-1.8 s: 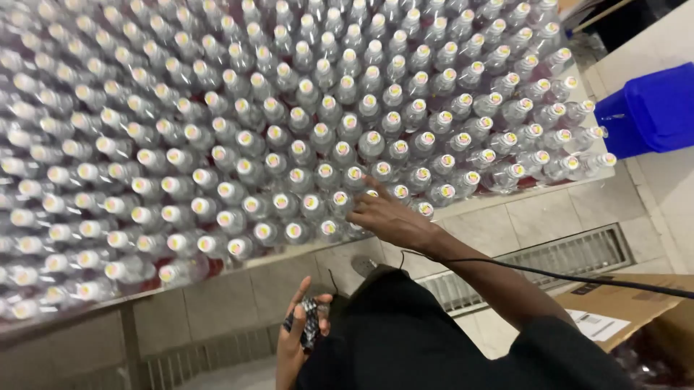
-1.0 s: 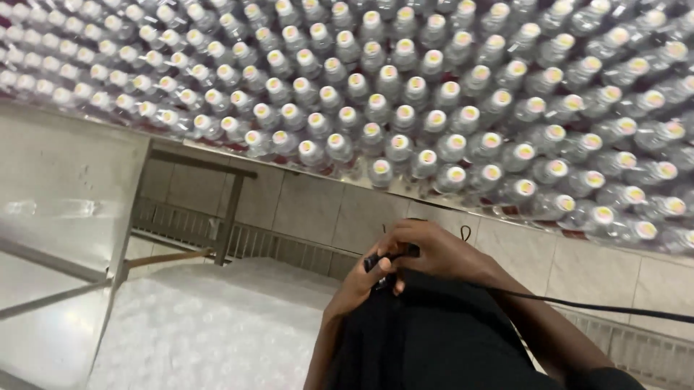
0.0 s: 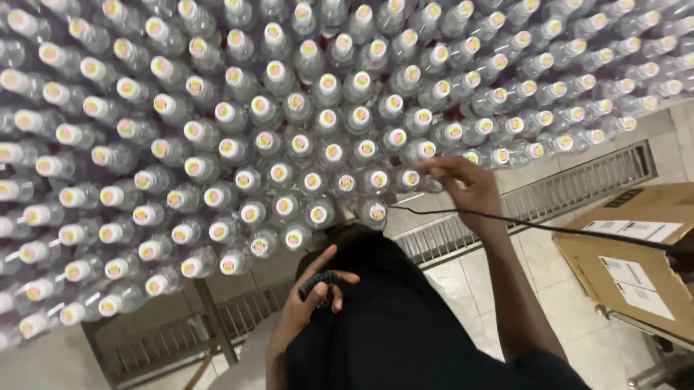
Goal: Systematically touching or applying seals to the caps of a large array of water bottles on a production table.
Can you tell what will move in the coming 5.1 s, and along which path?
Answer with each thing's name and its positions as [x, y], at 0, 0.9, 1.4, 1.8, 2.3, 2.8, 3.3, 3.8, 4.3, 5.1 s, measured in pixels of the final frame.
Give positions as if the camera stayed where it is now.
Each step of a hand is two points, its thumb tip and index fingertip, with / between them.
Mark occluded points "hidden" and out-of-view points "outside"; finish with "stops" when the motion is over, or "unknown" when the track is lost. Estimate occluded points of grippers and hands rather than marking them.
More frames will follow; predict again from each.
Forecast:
bunch of dark printed plastic cap seals: [319, 288] [333, 311] [376, 284] [424, 246] [415, 247] [379, 250] [375, 249] [373, 252] [371, 246] [381, 249]
left hand: [322, 283]/[331, 245] [345, 311]/[364, 277] [389, 281]/[402, 249] [441, 234]/[434, 196] [432, 240]/[438, 209] [395, 244]/[400, 211] [388, 238]/[398, 209] [387, 241]/[397, 213] [383, 233]/[391, 203] [395, 239]/[404, 207]
right hand: [421, 178]/[412, 174] [440, 187]/[447, 183] [437, 201]/[458, 174] [437, 249]/[439, 235] [438, 233]/[432, 218] [430, 143]/[418, 128] [426, 161]/[428, 140] [428, 161]/[412, 138] [435, 174]/[420, 149] [427, 144]/[419, 125]

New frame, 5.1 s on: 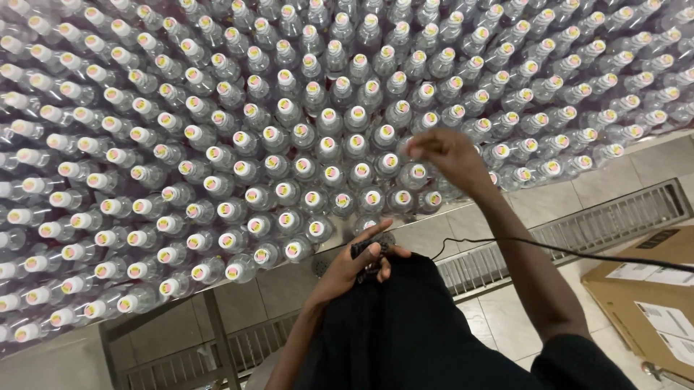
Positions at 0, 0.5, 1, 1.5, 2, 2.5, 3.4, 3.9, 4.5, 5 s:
bunch of dark printed plastic cap seals: [368, 258] [354, 259] [359, 259] [356, 258] [375, 261] [370, 256] [362, 259] [361, 259] [365, 263] [355, 261]
left hand: [379, 246]/[392, 221] [361, 245]/[373, 221] [368, 248]/[382, 224] [363, 246]/[377, 223] [386, 247]/[397, 227] [383, 247]/[396, 225] [372, 248]/[386, 226] [370, 249]/[385, 227] [378, 254]/[390, 225] [365, 247]/[378, 220]
right hand: [411, 163]/[404, 147] [420, 149]/[412, 137] [419, 154]/[402, 138] [423, 154]/[405, 146] [384, 260]/[373, 242] [405, 211]/[400, 196] [405, 209]/[395, 188] [404, 210]/[392, 197] [378, 253]/[370, 240] [390, 157]/[382, 148]

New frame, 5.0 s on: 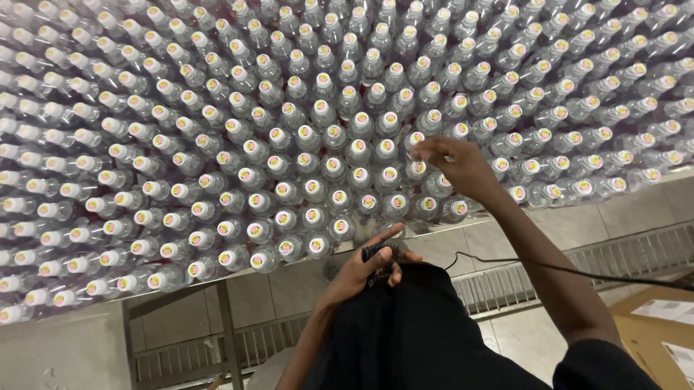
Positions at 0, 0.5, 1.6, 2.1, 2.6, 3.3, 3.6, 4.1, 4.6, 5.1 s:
bunch of dark printed plastic cap seals: [377, 261] [303, 250] [337, 249] [361, 256] [352, 251] [392, 247] [403, 250] [373, 257] [345, 265] [353, 267]
left hand: [389, 248]/[403, 223] [303, 234]/[310, 203] [336, 232]/[345, 201] [374, 241]/[385, 206] [361, 234]/[372, 204] [400, 228]/[405, 204] [407, 230]/[407, 207] [376, 238]/[383, 210] [350, 253]/[361, 219] [362, 255]/[381, 226]
right hand: [419, 163]/[412, 153] [418, 171]/[418, 162] [393, 216]/[385, 196] [384, 237]/[374, 213] [415, 122]/[404, 112] [417, 143]/[416, 134] [421, 143]/[401, 137] [425, 141]/[397, 140] [361, 262]/[346, 240] [379, 240]/[372, 231]

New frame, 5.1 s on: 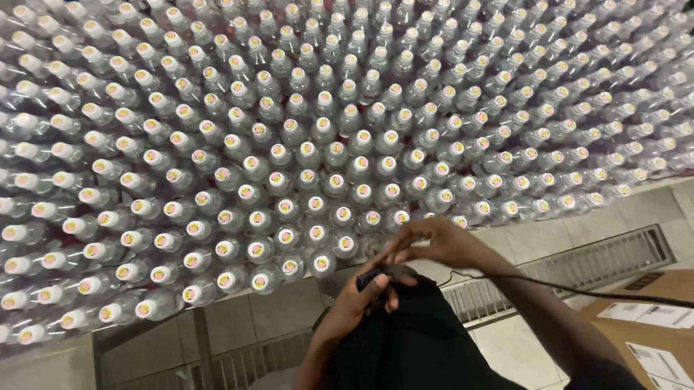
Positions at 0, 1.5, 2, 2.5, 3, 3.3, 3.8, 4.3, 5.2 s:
bunch of dark printed plastic cap seals: [373, 288] [378, 266] [379, 266] [384, 260] [379, 265] [376, 269] [374, 271] [376, 266] [379, 266]
left hand: [385, 276]/[396, 245] [385, 249]/[386, 226] [384, 246]/[383, 222] [395, 239]/[398, 221] [388, 245]/[388, 221] [382, 252]/[381, 224] [378, 253]/[375, 227] [377, 247]/[376, 220] [381, 246]/[382, 221]
right hand: [397, 260]/[390, 251] [414, 116]/[404, 101] [419, 125]/[392, 112] [391, 250]/[386, 241] [396, 220]/[382, 208] [362, 124]/[352, 114] [365, 145]/[364, 141] [377, 176]/[371, 159] [391, 156]/[379, 151]

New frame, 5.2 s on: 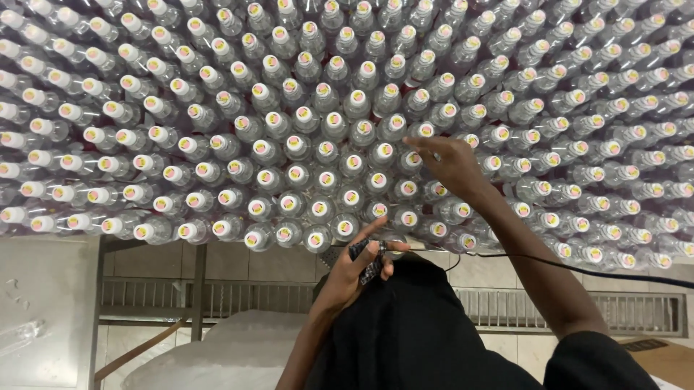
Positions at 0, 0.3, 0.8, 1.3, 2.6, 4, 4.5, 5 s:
bunch of dark printed plastic cap seals: [367, 260] [362, 258] [358, 255] [363, 253] [358, 260] [354, 278] [336, 268] [325, 290]
left hand: [374, 242]/[385, 216] [370, 240]/[380, 215] [362, 239]/[379, 213] [374, 237]/[387, 214] [365, 242]/[378, 219] [368, 269]/[388, 247] [341, 251]/[360, 240] [326, 272]/[342, 258]
right hand: [416, 150]/[404, 142] [421, 168]/[419, 160] [416, 170]/[415, 154] [418, 171]/[408, 148] [414, 187]/[399, 177] [405, 244]/[402, 231] [398, 231]/[399, 216] [413, 210]/[405, 198]

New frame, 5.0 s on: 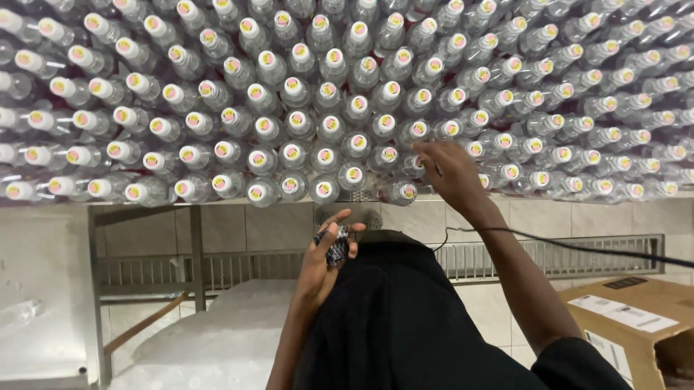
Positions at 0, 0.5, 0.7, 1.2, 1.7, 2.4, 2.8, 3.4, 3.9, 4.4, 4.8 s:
bunch of dark printed plastic cap seals: [335, 245] [352, 259] [346, 264] [343, 278] [323, 263] [293, 249] [301, 255] [317, 261] [329, 253] stops
left hand: [335, 225]/[349, 212] [346, 239]/[356, 224] [341, 249]/[349, 233] [334, 266]/[339, 249] [311, 250]/[316, 232] [283, 233]/[296, 217] [293, 240]/[303, 224] [306, 245]/[313, 229] [311, 240]/[317, 224] [313, 238]/[322, 221] [322, 235]/[329, 223]
right hand: [421, 157]/[412, 145] [420, 168]/[419, 164] [413, 195]/[411, 190] [357, 204]/[356, 210] [353, 195]/[356, 201] [364, 216]/[353, 204] [430, 126]/[430, 113] [429, 147]/[420, 139] [437, 171]/[427, 157] [426, 159]/[425, 152] [430, 169]/[428, 145]

